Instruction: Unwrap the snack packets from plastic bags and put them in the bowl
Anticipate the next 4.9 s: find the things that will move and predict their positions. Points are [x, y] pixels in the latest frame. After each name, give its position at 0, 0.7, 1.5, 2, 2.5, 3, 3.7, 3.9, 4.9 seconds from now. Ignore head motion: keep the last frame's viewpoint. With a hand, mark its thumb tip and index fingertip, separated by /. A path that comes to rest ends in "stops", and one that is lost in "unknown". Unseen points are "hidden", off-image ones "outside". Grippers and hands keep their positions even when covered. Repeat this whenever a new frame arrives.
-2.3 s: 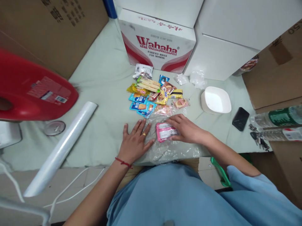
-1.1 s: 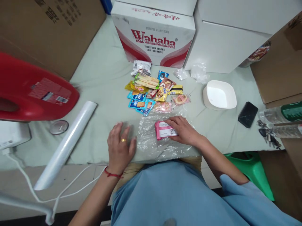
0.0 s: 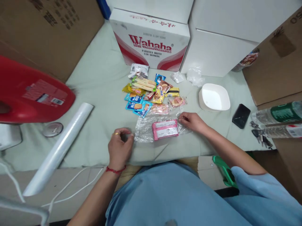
pink snack packet: [165, 130] [166, 129] [161, 134] [161, 135] [160, 134] [162, 132] [155, 131] [157, 130] [152, 131]
clear plastic wrap sheet: [159, 127] [162, 126] [159, 136] [159, 136] [163, 134] [167, 131] [159, 131] [159, 129] [154, 132]
left hand: [131, 133]/[128, 132] [163, 138]/[170, 128] [130, 139]/[130, 124] [120, 151]/[127, 149] [147, 142]/[147, 143] [163, 144]/[167, 136] [162, 145]/[170, 139] [158, 148]/[167, 143] [146, 136]/[154, 131]
right hand: [180, 120]/[179, 121] [162, 110]/[160, 112] [164, 141]/[154, 142] [166, 143]/[155, 141] [161, 150]/[155, 142] [180, 126]/[183, 116] [161, 130]/[159, 133] [157, 136]/[150, 133] [157, 147]/[153, 130]

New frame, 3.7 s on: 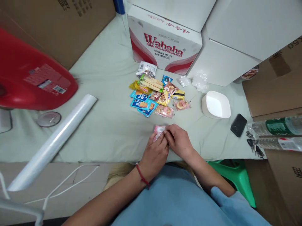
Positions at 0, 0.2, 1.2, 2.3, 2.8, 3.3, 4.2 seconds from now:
pink snack packet: [160, 131] [163, 130] [157, 131] [171, 130] [213, 105] stops
clear plastic wrap sheet: [162, 131] [163, 130] [157, 132] [170, 130] [212, 105] hidden hidden
clear plastic wrap sheet: [184, 81] [184, 81] [184, 81] [184, 81] [184, 81] [183, 80] [171, 126]
left hand: [165, 146]/[173, 140] [160, 148]/[169, 144] [151, 135]/[159, 131] [162, 135]/[157, 130] [130, 139]/[130, 137] [129, 140]/[129, 138] [161, 130]/[156, 132]
right hand: [166, 131]/[163, 134] [162, 137]/[154, 133] [159, 147]/[158, 130] [176, 132]/[173, 123] [211, 103]/[214, 104] [187, 81]/[187, 79] [178, 133]/[177, 134]

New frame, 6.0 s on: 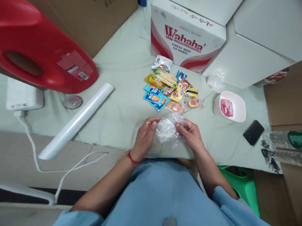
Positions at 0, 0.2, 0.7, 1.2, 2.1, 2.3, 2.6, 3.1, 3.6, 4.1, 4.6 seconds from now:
clear plastic wrap sheet: [168, 129] [171, 134] [171, 132] [174, 130] [173, 128] [174, 129] [176, 132] [172, 138] [169, 131] [169, 130] [177, 132]
left hand: [156, 121]/[160, 120] [165, 124]/[163, 125] [159, 123]/[161, 126] [167, 128]/[166, 125] [146, 113]/[145, 114] [161, 131]/[162, 129] [179, 158]/[182, 149] [171, 131]/[166, 123] [143, 122]/[144, 127] [147, 130]/[139, 124] [155, 137]/[162, 125]
right hand: [175, 124]/[178, 130] [173, 125]/[175, 129] [181, 122]/[179, 127] [183, 124]/[182, 129] [204, 117]/[205, 115] [197, 119]/[187, 129] [174, 131]/[174, 130] [177, 134]/[173, 136] [193, 126]/[191, 128] [191, 130]/[189, 130] [203, 134]/[202, 130]

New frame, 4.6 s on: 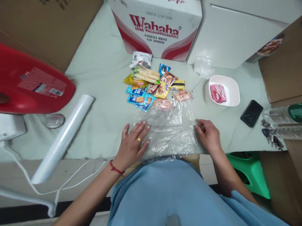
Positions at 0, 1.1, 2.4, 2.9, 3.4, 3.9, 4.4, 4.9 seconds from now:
green-edged cracker packet: [147, 75] [157, 90] [164, 126] stops
clear plastic wrap sheet: [169, 129] [165, 133] [165, 133] [165, 133] [164, 128] [162, 120] [162, 124] [163, 127]
left hand: [146, 139]/[150, 127] [146, 133]/[149, 121] [147, 134]/[147, 118] [135, 140]/[148, 130] [140, 145]/[143, 146] [119, 126]/[116, 121] [158, 133]/[165, 128] unknown
right hand: [196, 126]/[196, 122] [170, 95]/[158, 81] [169, 131]/[162, 122] [174, 149]/[168, 133] [185, 138]/[181, 138] [180, 104]/[178, 97] [163, 114]/[159, 116] [169, 134]/[158, 132]

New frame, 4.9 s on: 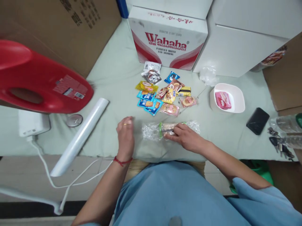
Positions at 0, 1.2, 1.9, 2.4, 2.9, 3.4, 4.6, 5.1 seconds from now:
green-edged cracker packet: [171, 130] [175, 129] [171, 130] [167, 133] [205, 112] [228, 99] stops
clear plastic wrap sheet: [169, 131] [178, 130] [171, 130] [167, 134] [205, 112] [228, 99] hidden hidden
clear plastic wrap sheet: [209, 75] [209, 75] [209, 75] [209, 75] [209, 75] [209, 75] [211, 72] [182, 128]
right hand: [175, 137]/[164, 135] [191, 124]/[190, 125] [169, 138]/[164, 127] [171, 134]/[167, 124] unknown

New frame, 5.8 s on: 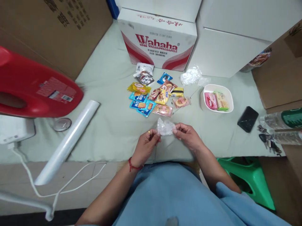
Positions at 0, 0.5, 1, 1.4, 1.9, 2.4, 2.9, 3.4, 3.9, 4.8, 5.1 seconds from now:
clear plastic wrap sheet: [166, 127] [163, 130] [161, 131] [164, 130] [162, 130] [159, 125] [160, 128] [160, 135] [164, 131] [170, 136] [165, 138]
left hand: [161, 132]/[160, 139] [158, 136]/[156, 126] [142, 125]/[143, 127] [146, 126]/[145, 131] [146, 126]/[145, 131] [136, 120]/[142, 117] [151, 119]/[155, 118] [151, 124]/[149, 128] [140, 118]/[137, 121] [147, 120]/[155, 131] [144, 124]/[153, 135]
right hand: [172, 131]/[174, 132] [170, 134]/[172, 136] [178, 128]/[177, 131] [187, 119]/[182, 120] [177, 125]/[179, 125] [181, 124]/[174, 124] [177, 127]/[168, 128] [176, 126]/[171, 126] [193, 129]/[191, 128] [189, 135]/[188, 129] [182, 121]/[182, 123]

